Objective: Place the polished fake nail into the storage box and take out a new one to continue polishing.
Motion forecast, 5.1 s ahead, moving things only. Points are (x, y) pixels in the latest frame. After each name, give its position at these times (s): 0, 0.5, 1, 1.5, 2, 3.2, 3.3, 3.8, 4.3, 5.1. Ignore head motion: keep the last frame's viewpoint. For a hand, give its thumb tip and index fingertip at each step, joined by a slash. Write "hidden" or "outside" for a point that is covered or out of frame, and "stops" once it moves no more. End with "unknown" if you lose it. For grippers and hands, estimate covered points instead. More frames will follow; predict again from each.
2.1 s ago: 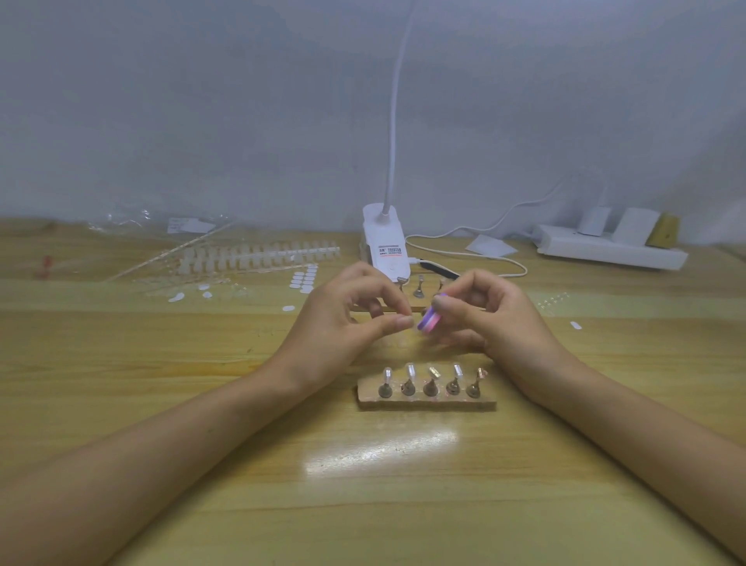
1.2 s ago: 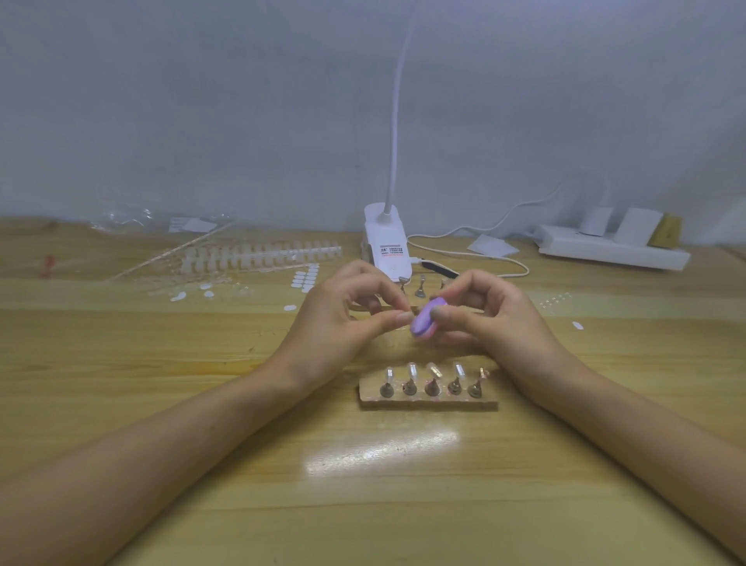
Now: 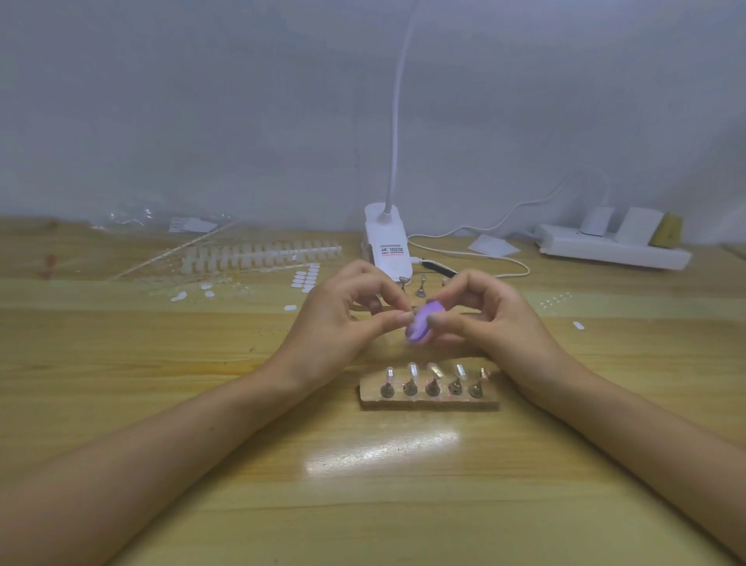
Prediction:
purple and pink nail buffer: (423, 322) (426, 319) (431, 313) (434, 308) (432, 311) (429, 317) (421, 327) (428, 316) (435, 307) (421, 337)

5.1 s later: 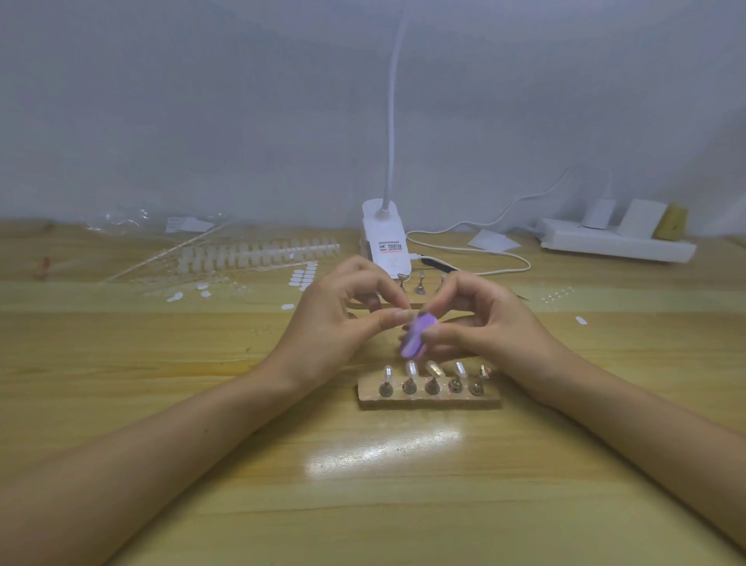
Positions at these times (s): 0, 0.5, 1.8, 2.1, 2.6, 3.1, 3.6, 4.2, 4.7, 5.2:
purple and pink nail buffer: (418, 335) (418, 336) (430, 313) (432, 313) (451, 323) (469, 324) stops
clear fake nail: (415, 313) (415, 313) (416, 314) (414, 311) (411, 312) (444, 295) (487, 361) (482, 372) stops
left hand: (414, 314)/(409, 315) (412, 315)/(407, 316) (413, 319)/(408, 319) (412, 315)/(407, 316) (420, 316)/(408, 318) (454, 298)/(439, 311) (511, 378)/(508, 281) (511, 370)/(503, 280) (505, 366)/(499, 281) (492, 371)/(501, 282)
right hand: (421, 325)/(433, 313) (423, 325)/(433, 315) (433, 305)/(443, 303) (434, 306)/(444, 303) (442, 326)/(453, 308) (436, 320)/(435, 291) (490, 370)/(479, 352) (482, 381)/(478, 368) (477, 383)/(476, 373) (474, 351)/(476, 350)

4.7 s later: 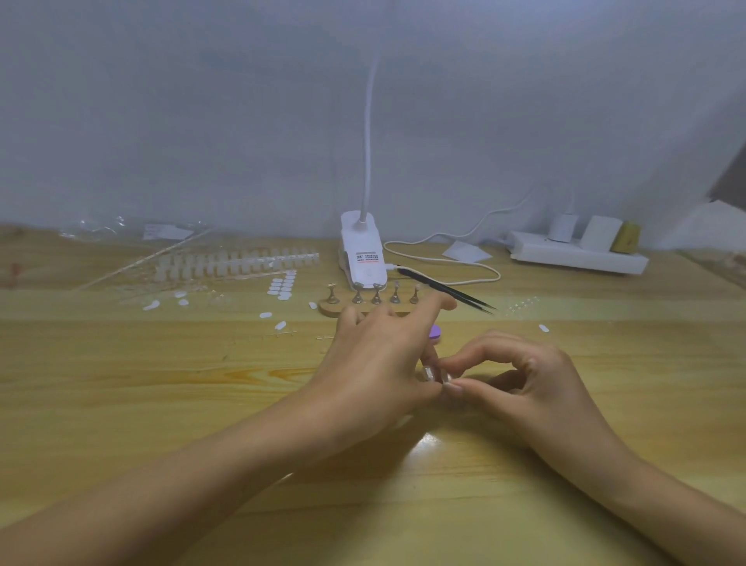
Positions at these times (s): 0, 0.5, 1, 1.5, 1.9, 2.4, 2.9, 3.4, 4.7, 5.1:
rectangular wooden nail stand: (434, 382) (434, 382) (434, 382) (404, 396) (402, 398) (503, 372) (590, 354) (580, 335) outside outside
clear fake nail: (445, 377) (448, 375) (449, 376) (449, 376) (455, 384) (554, 368) (626, 364) (600, 348) hidden hidden
short strip of clear nail tips: hidden hidden hidden (359, 337) (359, 337) (351, 348) (443, 374) (506, 349) (535, 343) (524, 350)
left hand: (469, 371)/(465, 292) (459, 376)/(467, 293) (456, 376)/(473, 292) (379, 414)/(428, 296) (334, 348)/(346, 318) (336, 357)/(329, 335) (412, 377)/(414, 363) (496, 364)/(510, 331) (498, 371)/(509, 347) (498, 397)/(502, 377)
right hand: (444, 387)/(443, 378) (441, 357)/(443, 357) (445, 366)/(449, 354) (446, 428)/(431, 339) (450, 402)/(426, 330) (540, 391)/(509, 308) (606, 390)/(599, 311) (584, 371)/(577, 295) outside outside

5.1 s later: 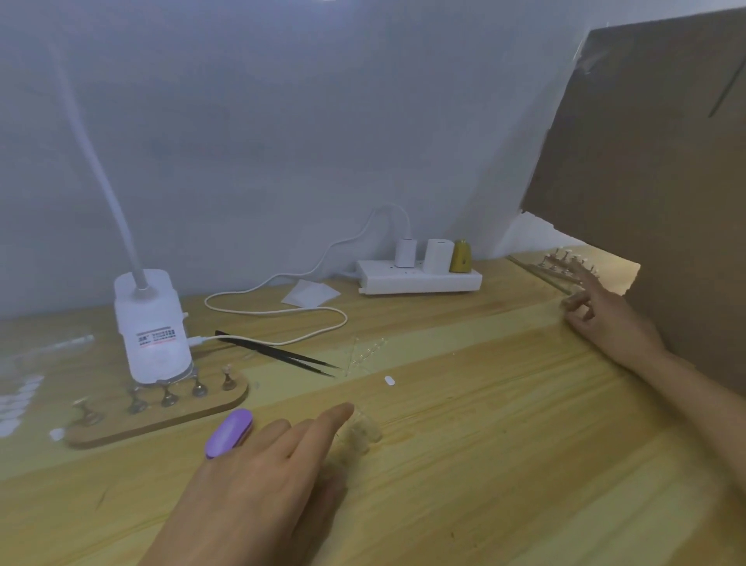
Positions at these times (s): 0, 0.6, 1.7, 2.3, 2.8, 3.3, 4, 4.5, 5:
purple and pink nail buffer: (230, 433) (230, 433) (230, 433) (230, 433) (230, 433) (230, 433) (234, 434) (116, 471) (114, 482)
oval wooden nail stand: (160, 411) (160, 411) outside outside stops
short strip of clear nail tips: (361, 428) (298, 499) outside (48, 429) (69, 448) (60, 443) hidden hidden hidden
clear fake nail: hidden hidden hidden hidden hidden (59, 416) (60, 454) (107, 448) (106, 459)
left hand: (336, 501)/(350, 457) (286, 470)/(295, 470) outside (119, 409)/(109, 390) (74, 429)/(57, 420) (53, 410)/(43, 407) (59, 461)/(67, 440) (103, 450)/(114, 430) (101, 453)/(110, 429)
right hand: (563, 317)/(568, 262) (325, 366)/(296, 345) outside/(142, 430) (134, 400)/(133, 398) (141, 405)/(136, 405) (143, 420)/(128, 416) (235, 447)/(227, 421) (122, 482)/(118, 449) (119, 475)/(142, 457)

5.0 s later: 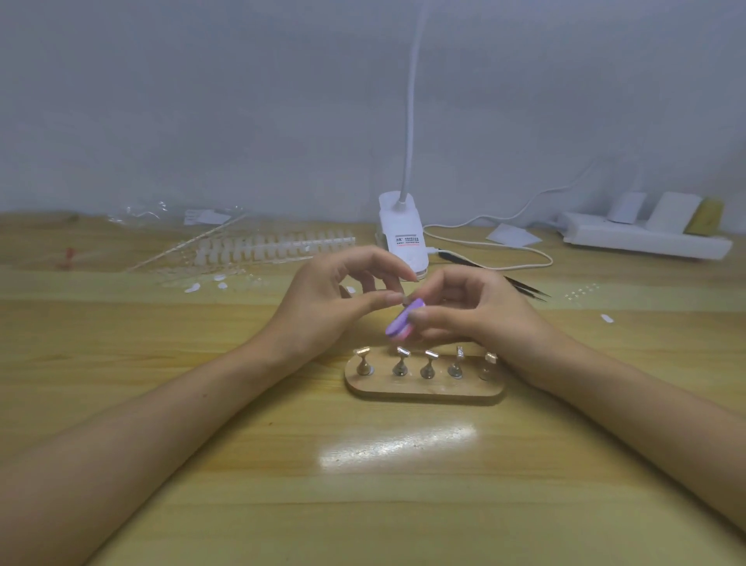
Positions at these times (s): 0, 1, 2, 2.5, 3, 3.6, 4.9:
purple and pink nail buffer: (406, 319) (419, 298) (410, 310) (418, 296) (426, 288) (419, 305) (416, 308)
left hand: (402, 296)/(411, 280) (404, 299)/(407, 291) (400, 297)/(405, 289) (400, 296)/(403, 287) (401, 297)/(407, 290) (407, 300)/(400, 265) (402, 290)/(396, 269)
right hand: (410, 313)/(416, 311) (427, 293)/(418, 295) (417, 307)/(413, 305) (424, 290)/(419, 293) (428, 282)/(424, 285) (425, 290)/(418, 295) (418, 291)/(417, 298)

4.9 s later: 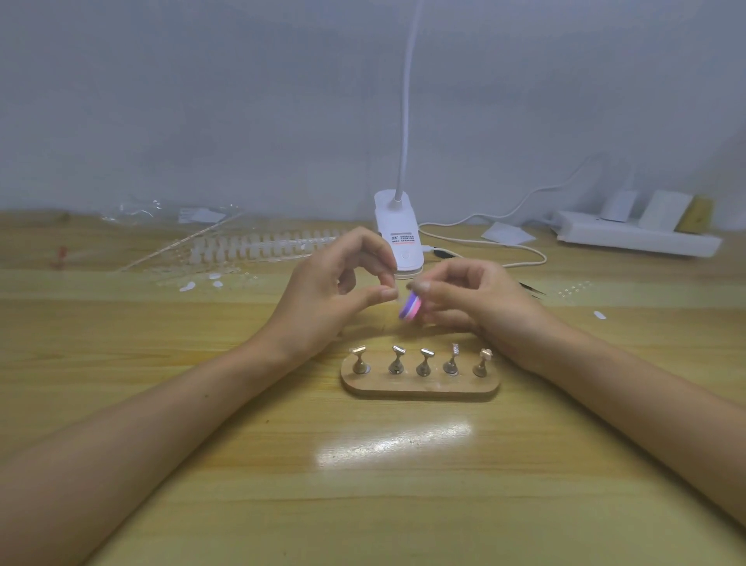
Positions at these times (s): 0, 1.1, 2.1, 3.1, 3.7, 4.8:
purple and pink nail buffer: (411, 306) (418, 291) (404, 312) (414, 321) (403, 328) (403, 328)
clear fake nail: (399, 291) (401, 293) (400, 290) (400, 287) (407, 244) (358, 350)
left hand: (397, 288)/(391, 267) (398, 288)/(392, 269) (399, 285)/(390, 265) (402, 283)/(378, 244) (402, 233)/(396, 190) (365, 365)/(373, 287)
right hand: (413, 289)/(412, 296) (420, 277)/(417, 290) (414, 298)/(406, 299) (422, 314)/(418, 306) (388, 282)/(406, 256) (349, 364)/(362, 345)

